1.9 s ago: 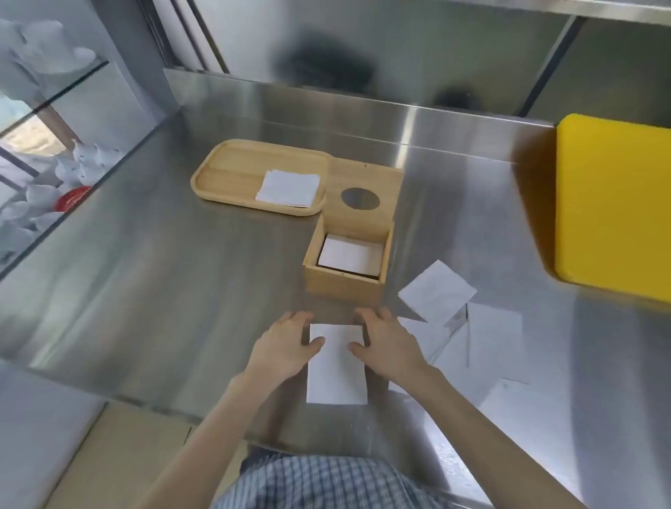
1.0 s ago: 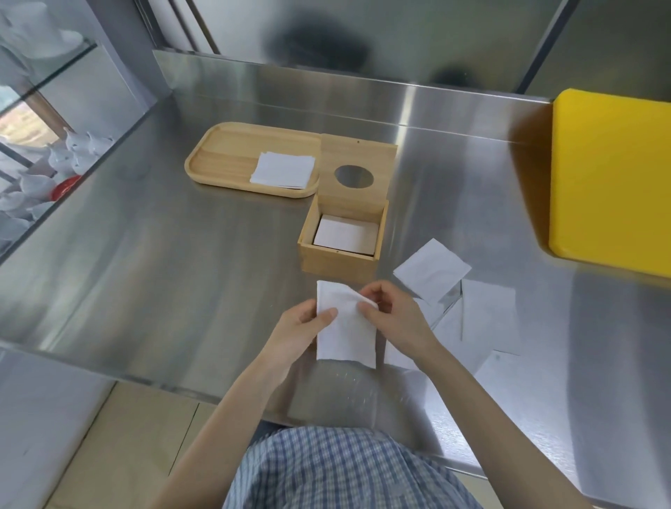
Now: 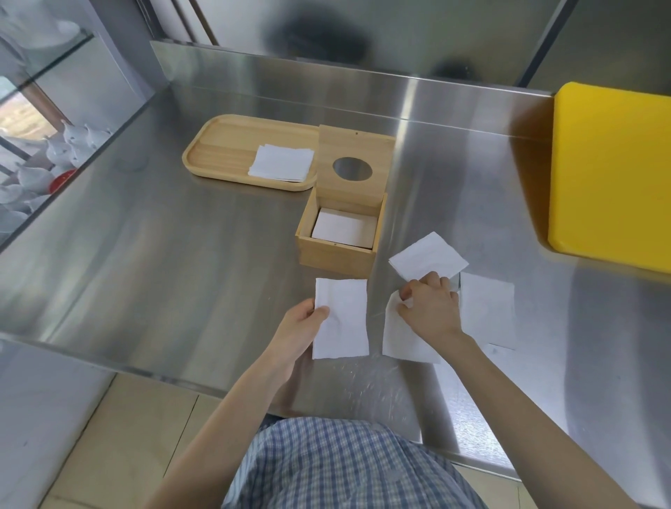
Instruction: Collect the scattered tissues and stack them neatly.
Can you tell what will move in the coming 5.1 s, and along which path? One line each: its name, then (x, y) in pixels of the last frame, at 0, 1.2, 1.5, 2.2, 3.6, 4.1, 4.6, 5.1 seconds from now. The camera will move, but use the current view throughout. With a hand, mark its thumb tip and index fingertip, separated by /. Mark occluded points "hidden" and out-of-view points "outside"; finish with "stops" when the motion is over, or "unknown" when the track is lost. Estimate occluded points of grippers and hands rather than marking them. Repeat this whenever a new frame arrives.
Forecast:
white tissue stack: (341, 318) (351, 278) (349, 288) (372, 318) (374, 316) (377, 319) (376, 320) (402, 311)
white tissue: (407, 332) (373, 333) (373, 324) hidden hidden hidden hidden hidden
white tissue: (429, 258) (429, 258) (429, 258) (429, 258) (446, 249) (378, 318) hidden hidden
white tissue: (488, 310) (488, 310) (488, 310) (488, 310) (488, 310) (488, 310) (488, 310) (494, 297)
left hand: (324, 306)/(334, 309) (347, 298)/(366, 306) (349, 296)/(369, 307) (359, 302)/(369, 308) (360, 300)/(370, 303) (361, 300)/(378, 302) (362, 305)/(376, 305) (390, 300)/(398, 300)
right hand: (403, 295)/(404, 289) (357, 294)/(364, 303) (361, 286)/(371, 295) (410, 265)/(406, 265) (457, 237)/(457, 228) (385, 303)/(385, 295) (386, 304)/(390, 297) (482, 301)/(482, 299)

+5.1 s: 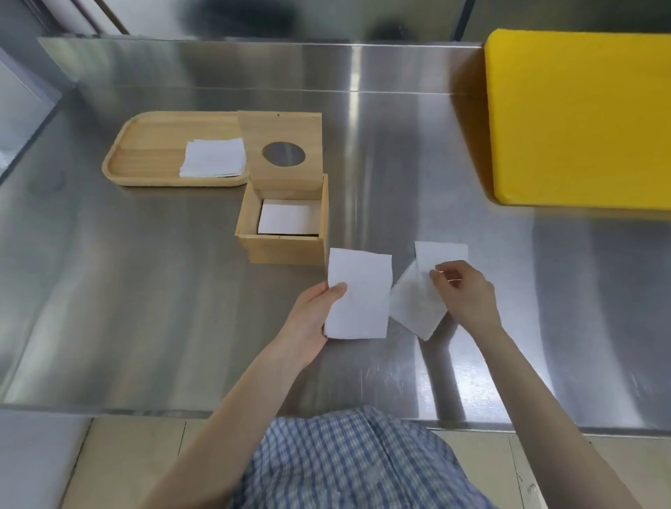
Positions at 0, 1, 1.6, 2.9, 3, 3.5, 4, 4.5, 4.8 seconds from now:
white tissue stack: (359, 294) (357, 299) (340, 302) (339, 308) (339, 307) (333, 306) (303, 286) (333, 310) (332, 312)
white tissue: (441, 264) (438, 250) (341, 306) hidden hidden hidden hidden hidden hidden
white tissue: (416, 304) (416, 304) (416, 304) (415, 300) (414, 299) (400, 290) (342, 309) (335, 312) hidden
left hand: (345, 286)/(355, 283) (345, 291)/(355, 287) (328, 288)/(341, 282) (325, 297)/(333, 292) (325, 297)/(332, 292) (319, 296)/(329, 289) (316, 296)/(332, 294) (305, 290)/(331, 286) (306, 290)/(329, 289)
right hand: (436, 269)/(437, 266) (453, 254)/(455, 247) (352, 301)/(357, 287) (432, 291)/(451, 277) (433, 292)/(446, 281) (425, 271)/(431, 263) (354, 273)/(354, 273) (339, 278)/(342, 274) (337, 279)/(338, 273)

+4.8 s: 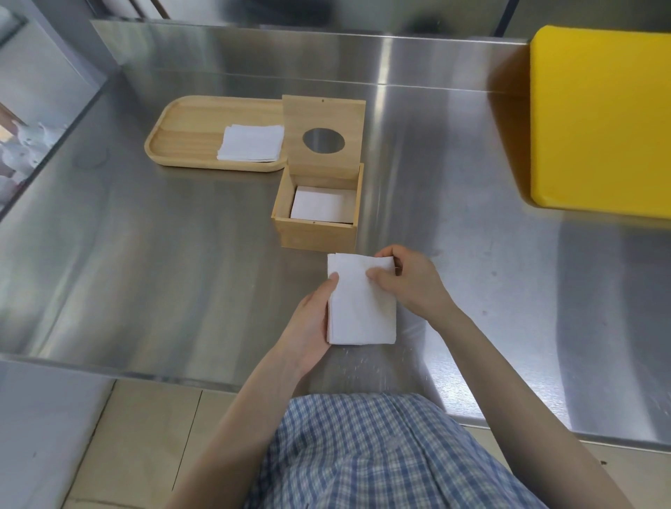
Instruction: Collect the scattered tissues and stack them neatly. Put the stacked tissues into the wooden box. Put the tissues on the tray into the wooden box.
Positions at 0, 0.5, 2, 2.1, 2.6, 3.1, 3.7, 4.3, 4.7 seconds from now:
white tissue stack: (362, 299) (326, 287) (318, 194) (320, 194) (323, 205) (321, 205) (322, 204) (316, 197) (316, 197)
left hand: (338, 275)/(360, 276) (309, 274)/(321, 265) (286, 176)/(281, 173) (288, 174)/(286, 168) (291, 192)/(296, 182) (301, 184)/(303, 177) (311, 207)/(304, 212) (227, 131)/(235, 139) (197, 127)/(204, 134)
right hand: (370, 267)/(371, 261) (341, 257)/(355, 244) (351, 189)/(349, 188) (352, 187)/(348, 187) (358, 197)/(349, 196) (347, 194)/(339, 192) (344, 204)/(341, 209) (273, 156)/(274, 159) (231, 138)/(250, 131)

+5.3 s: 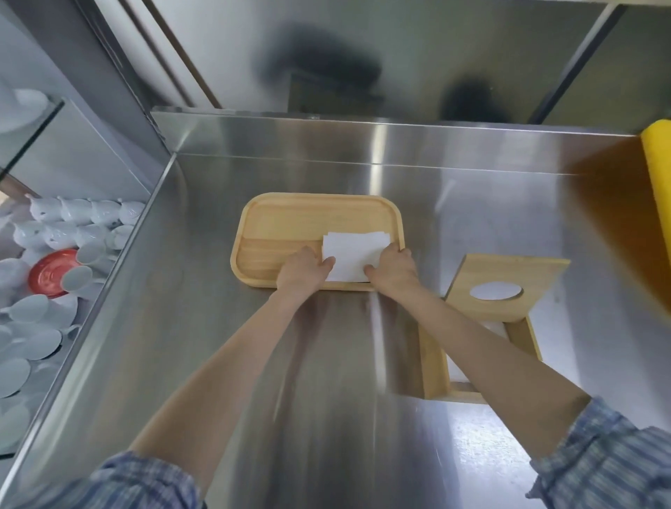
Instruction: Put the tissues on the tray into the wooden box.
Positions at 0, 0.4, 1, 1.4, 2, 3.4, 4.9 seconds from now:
pile of white tissues: (355, 256) (355, 255) (351, 251) (362, 250) (428, 359) (497, 365) (520, 411)
left hand: (330, 256)/(311, 258) (334, 265)/(320, 261) (332, 265)/(321, 259) (344, 253)/(346, 254) (392, 344)/(401, 341) (444, 344)/(445, 326) (482, 300)/(470, 269)
right hand: (366, 267)/(391, 251) (360, 272)/(395, 242) (360, 256)/(373, 248) (365, 259)/(369, 240) (442, 348)/(437, 318) (523, 351)/(514, 333) (582, 304)/(563, 279)

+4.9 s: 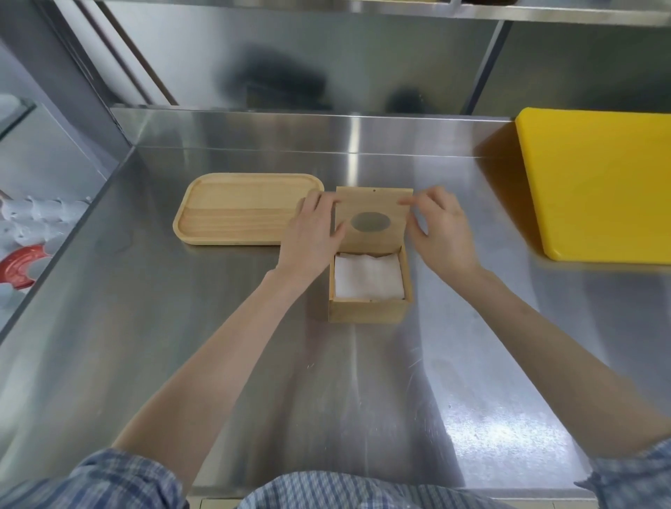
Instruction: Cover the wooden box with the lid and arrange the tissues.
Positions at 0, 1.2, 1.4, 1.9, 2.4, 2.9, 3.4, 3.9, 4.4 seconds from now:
pile of white tissues: (368, 276) (368, 276) (368, 276) (368, 276) (368, 276) (368, 276) (368, 276) (346, 283) (351, 280)
wooden box lid with oval hole: (371, 219) (368, 257) (366, 264) (362, 277) stops
left hand: (343, 217)/(338, 198) (345, 264)/(354, 252) (340, 290)/(348, 275) (326, 312)/(337, 300) (327, 316)/(336, 306) (331, 281)/(308, 265) (330, 280)/(325, 274) stops
right hand: (415, 215)/(404, 201) (411, 265)/(400, 252) (403, 286)/(394, 271) (393, 310)/(385, 293) (392, 319)/(383, 301) (367, 273)/(362, 267) (352, 280)/(349, 283) (342, 277)/(351, 284) (362, 261)/(362, 259)

